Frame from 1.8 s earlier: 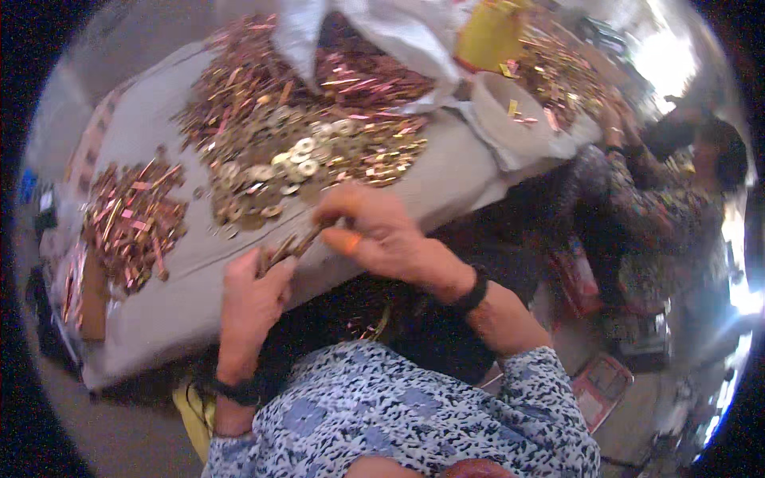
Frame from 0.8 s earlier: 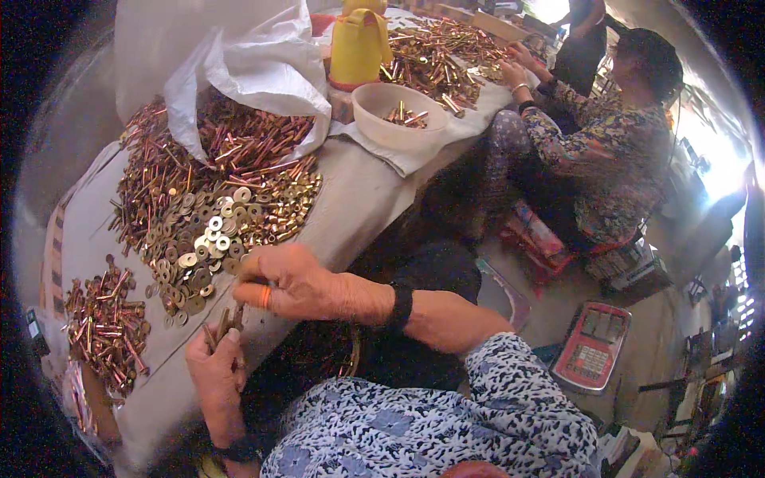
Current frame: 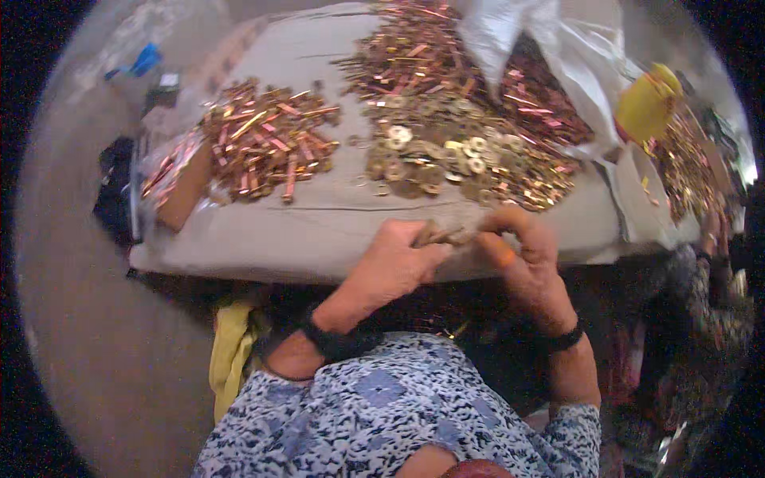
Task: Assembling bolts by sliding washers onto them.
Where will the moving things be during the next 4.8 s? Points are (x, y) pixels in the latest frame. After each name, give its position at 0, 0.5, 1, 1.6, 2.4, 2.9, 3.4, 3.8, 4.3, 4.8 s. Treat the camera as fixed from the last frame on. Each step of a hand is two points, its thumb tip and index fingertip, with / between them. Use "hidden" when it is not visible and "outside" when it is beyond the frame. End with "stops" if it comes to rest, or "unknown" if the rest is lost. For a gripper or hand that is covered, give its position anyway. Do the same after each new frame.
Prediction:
bunch of brass bolts: (438, 237) (389, 196) (338, 205) (414, 215) (409, 216) (414, 218) (428, 222) (421, 217) (420, 206) (423, 211)
flat brass washer: hidden hidden hidden (455, 193) (415, 211) (424, 230) (434, 241) (436, 231) (431, 217) (427, 220)
left hand: (449, 250)/(441, 258) (404, 188)/(402, 195) (351, 177)/(358, 187) (416, 224)/(424, 232) (412, 223)/(417, 238) (415, 224)/(422, 237) (426, 234)/(431, 243) (423, 225)/(431, 235) (422, 219)/(431, 227) (419, 224)/(425, 237)
right hand: (489, 229)/(490, 230) (504, 209)/(502, 222) (447, 200)/(455, 187) (469, 197)/(469, 189) (431, 233)/(422, 215) (446, 212)/(448, 202) (462, 199)/(463, 196) (447, 215)/(450, 207) (549, 136)/(544, 116) (534, 142)/(531, 128)

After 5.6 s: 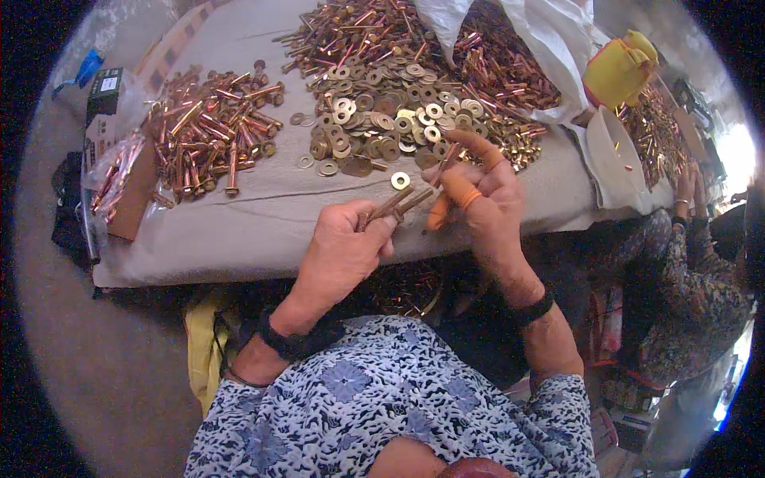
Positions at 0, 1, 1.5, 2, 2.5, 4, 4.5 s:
bunch of brass bolts: (390, 208) (338, 197) (357, 200) (365, 203) (382, 218) (380, 214) (387, 221)
copper-coloured bolt sleeve: (446, 161) (360, 195) (375, 200) (384, 205) (402, 219) (402, 214) (405, 225)
left hand: (392, 220)/(394, 235) (345, 208)/(353, 213) (358, 212)/(366, 217) (370, 218)/(376, 219) (386, 230)/(390, 233) (382, 225)/(378, 234) (387, 235)/(388, 237)
right hand: (448, 174)/(451, 138) (470, 137)/(463, 130) (494, 158)/(497, 146) (463, 171)/(468, 163) (428, 219)/(422, 208) (433, 201)/(432, 204) (427, 218)/(428, 214)

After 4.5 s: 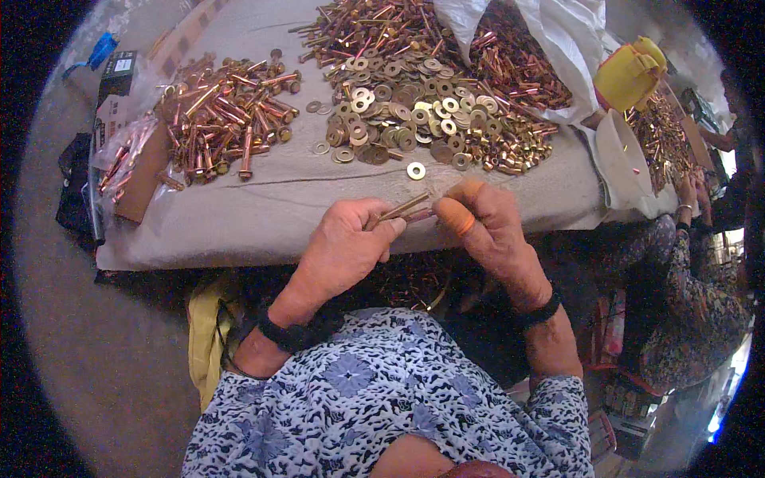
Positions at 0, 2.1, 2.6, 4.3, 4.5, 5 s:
shiny brass washer: (416, 171) (416, 171) (416, 171) (416, 171) (419, 175) (425, 186)
copper-coloured bolt sleeve: (418, 215) (404, 210) (397, 212) hidden hidden hidden
left hand: (400, 225)/(400, 227) (391, 217)/(389, 225) (389, 217)/(389, 225) (182, 87)/(196, 101) (352, 191)/(352, 205) (403, 212)/(399, 231)
right hand: (441, 208)/(442, 205) (434, 203)/(442, 191) (439, 209)/(444, 205) (444, 172)/(446, 161) (430, 177)/(432, 171) (434, 187)/(434, 178)

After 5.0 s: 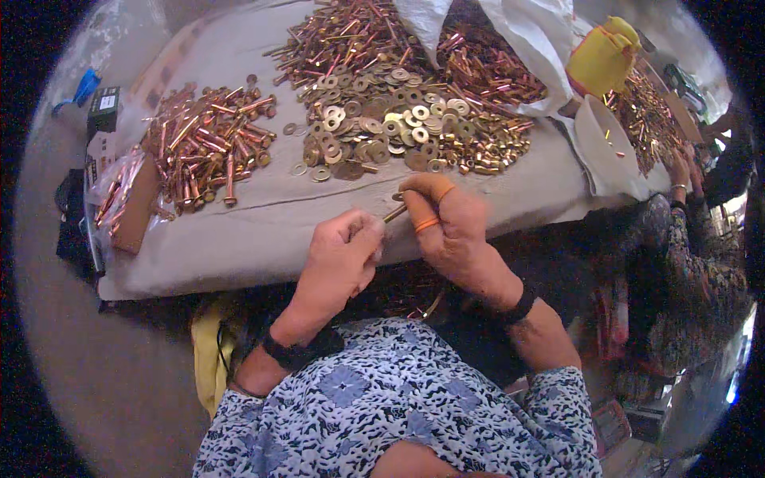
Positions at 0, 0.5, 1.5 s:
left hand: (380, 224)/(379, 242) (373, 219)/(379, 240) (385, 220)/(392, 228)
right hand: (407, 196)/(407, 187) (404, 216)/(399, 195) (481, 149)/(477, 136)

